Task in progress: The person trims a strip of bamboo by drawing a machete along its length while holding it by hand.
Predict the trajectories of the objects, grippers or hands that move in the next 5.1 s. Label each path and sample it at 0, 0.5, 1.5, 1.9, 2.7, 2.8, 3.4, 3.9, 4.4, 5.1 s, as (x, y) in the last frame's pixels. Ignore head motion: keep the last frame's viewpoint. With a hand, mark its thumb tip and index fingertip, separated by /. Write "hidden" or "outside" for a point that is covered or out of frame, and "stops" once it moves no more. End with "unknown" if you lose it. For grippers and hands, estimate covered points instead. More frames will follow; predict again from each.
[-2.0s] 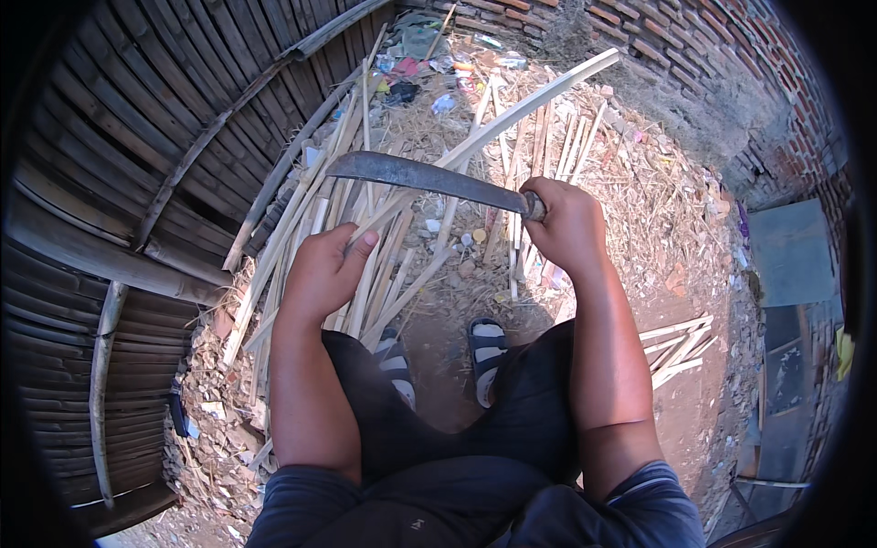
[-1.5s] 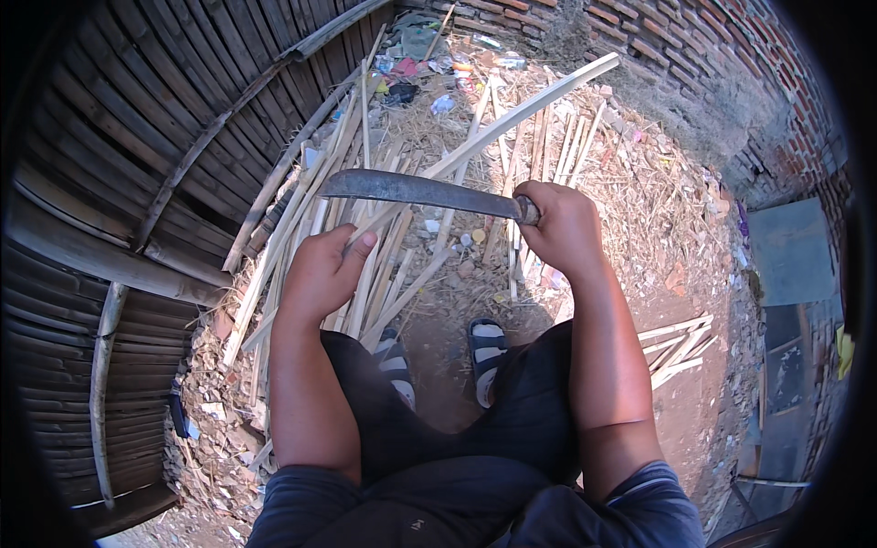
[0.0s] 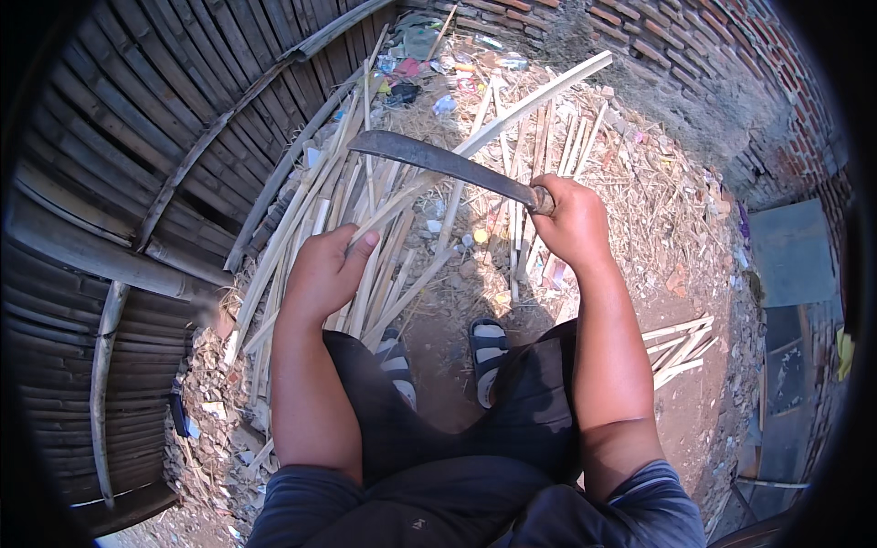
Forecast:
machete with wooden handle: (463, 169) (444, 190) (485, 145) (513, 127) (448, 183) (475, 154) (503, 132) (461, 180) (453, 179) (514, 122)
right hand: (538, 206)/(535, 187) (529, 214)/(526, 193) (539, 201)/(543, 188) (552, 189)/(561, 182) (535, 208)/(533, 192) (544, 198)/(547, 187) (550, 192)/(557, 185) (534, 213)/(531, 195) (532, 208)/(531, 193) (546, 192)/(557, 183)

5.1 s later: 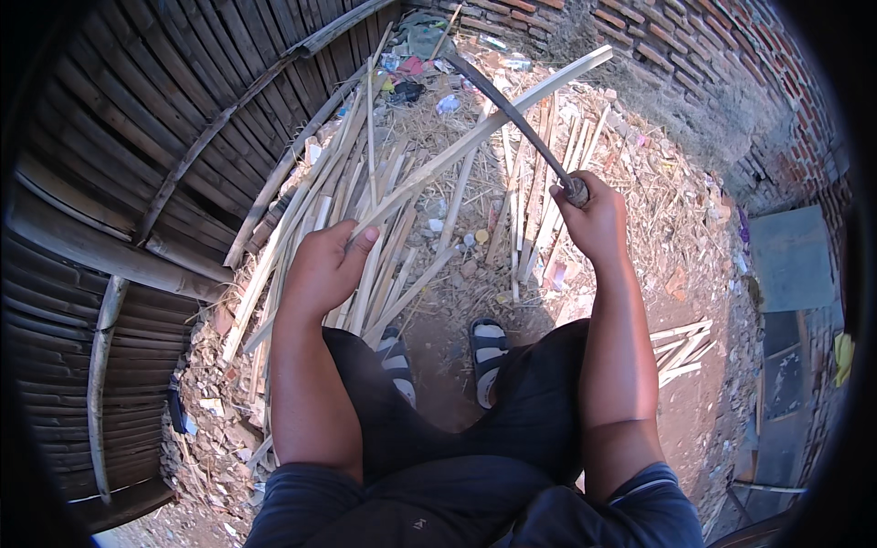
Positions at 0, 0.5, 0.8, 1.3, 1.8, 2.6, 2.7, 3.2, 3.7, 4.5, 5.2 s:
machete with wooden handle: (521, 122) (495, 136) (476, 156) (487, 145) (494, 147) (550, 130) (496, 150) (484, 140) (516, 120) (504, 127) (512, 122)
right hand: (551, 193)/(562, 184) (541, 202)/(549, 190) (524, 217)/(534, 206) (526, 224)/(536, 218) (523, 232)/(530, 226) (531, 229)/(536, 228) (519, 244)/(525, 241) (529, 219)/(541, 194) (540, 191)/(546, 194) (540, 196)/(540, 202) (536, 200)/(537, 204)

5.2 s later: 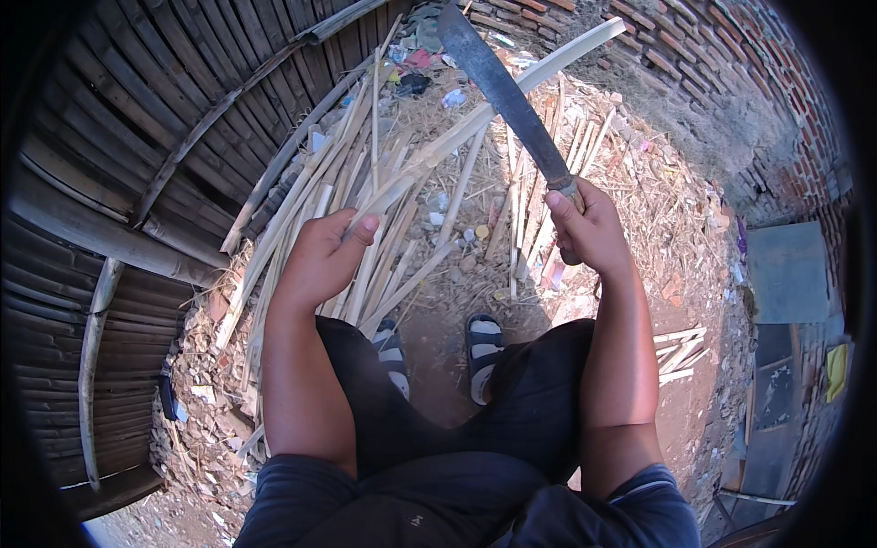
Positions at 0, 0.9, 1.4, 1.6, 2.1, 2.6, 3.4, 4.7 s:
machete with wooden handle: (521, 118) (462, 147) (504, 118) (489, 128) (476, 134) (514, 119) (484, 132) (449, 152)
right hand: (541, 197)/(541, 201) (512, 215)/(519, 212) (534, 198)/(537, 204) (526, 200)/(530, 205) (520, 209)/(526, 207) (534, 198)/(532, 202) (522, 207)/(525, 209) (501, 224)/(507, 214)

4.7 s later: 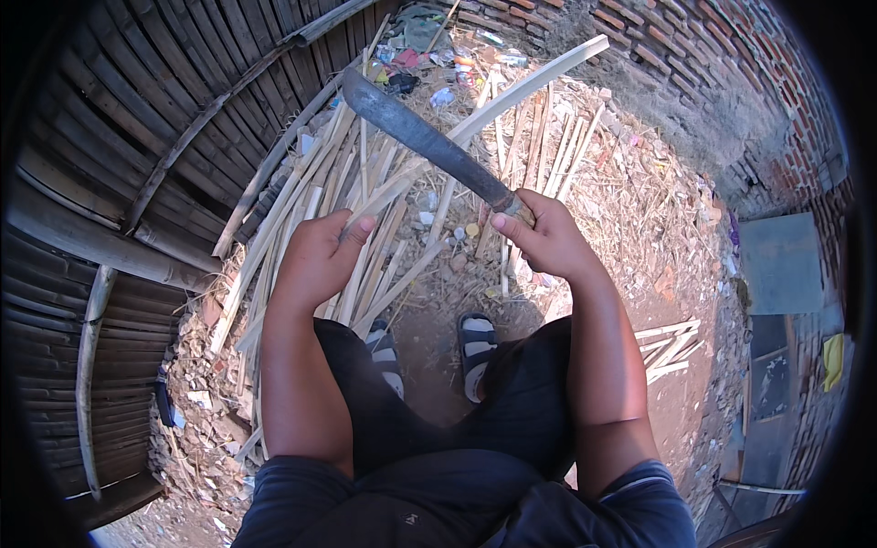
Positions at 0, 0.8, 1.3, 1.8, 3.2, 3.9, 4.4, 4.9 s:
machete with wooden handle: (441, 151) (460, 136) (530, 109) (429, 146) (426, 167) (444, 146) (447, 145) (462, 130)
right hand: (493, 223)/(500, 213) (512, 206)/(519, 202) (536, 182)/(536, 188) (490, 231)/(504, 209) (511, 220)/(523, 194) (525, 212)/(536, 188) (524, 209)/(537, 188) (530, 207)/(545, 184)

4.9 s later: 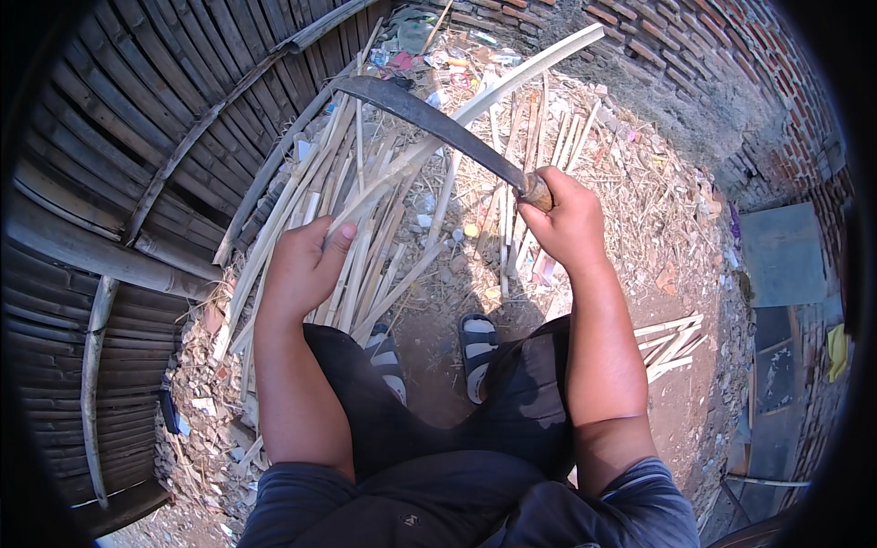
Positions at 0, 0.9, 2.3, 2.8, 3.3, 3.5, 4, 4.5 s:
machete with wooden handle: (449, 132) (436, 154) (440, 148) (424, 159) (421, 165) (410, 162) (390, 333) (425, 322)
long pale bamboo strip: (414, 158) (412, 158) (403, 155) (399, 159) (402, 164) (387, 153) (350, 263) (381, 304)
left hand: (353, 227)/(334, 245) (351, 225)/(327, 246) (335, 215)/(331, 235) (335, 216)/(334, 240) (331, 217)/(338, 257) (304, 228)/(315, 271) (251, 394)/(268, 413) (270, 429)/(284, 438)
right hand: (521, 206)/(535, 182) (516, 211)/(527, 189) (514, 211)/(525, 191) (505, 217)/(515, 192) (513, 213)/(522, 189) (508, 216)/(521, 194) (506, 335)/(517, 312) (538, 348)/(565, 335)

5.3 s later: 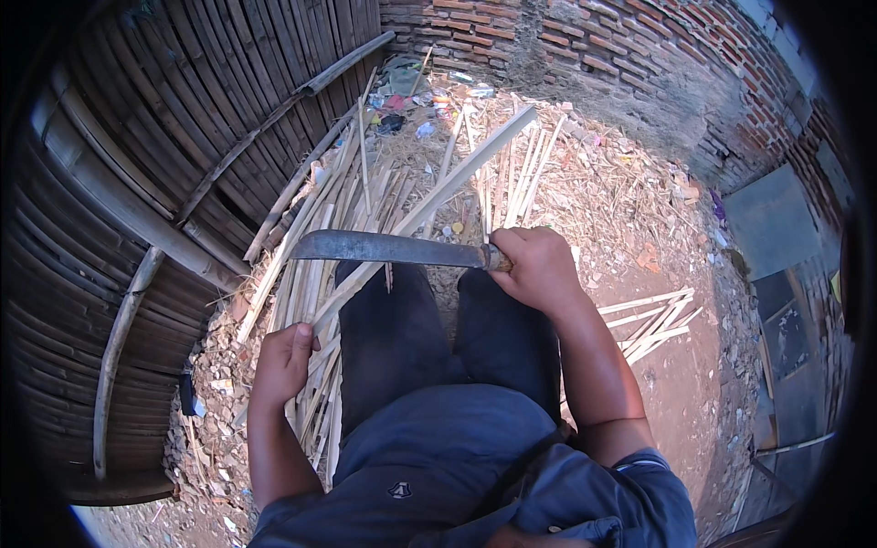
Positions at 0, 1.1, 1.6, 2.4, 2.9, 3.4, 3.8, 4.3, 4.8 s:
machete with wooden handle: (411, 251) (493, 179) (500, 194) (557, 178) (528, 205) (459, 234) (448, 217) (418, 277) (447, 224)
long pale bamboo strip: (395, 238) (406, 260) (426, 259) (422, 264) (444, 269) (427, 266) (432, 269) (441, 268) (432, 268)
left hand: (305, 324)/(312, 350) (313, 332)/(317, 359) (326, 325)/(324, 343) (319, 326)/(316, 341) (347, 328)/(349, 354) (359, 319)/(372, 363) (371, 319)/(379, 363) (379, 316)/(392, 359) (379, 311)/(389, 354)
right hand: (500, 262)/(507, 240) (545, 258)/(555, 238) (561, 259)/(573, 241) (587, 262)/(596, 242) (567, 274)/(575, 258) (525, 278)/(532, 252) (518, 271)/(525, 246) (500, 277)/(505, 264) (506, 254)/(512, 243)

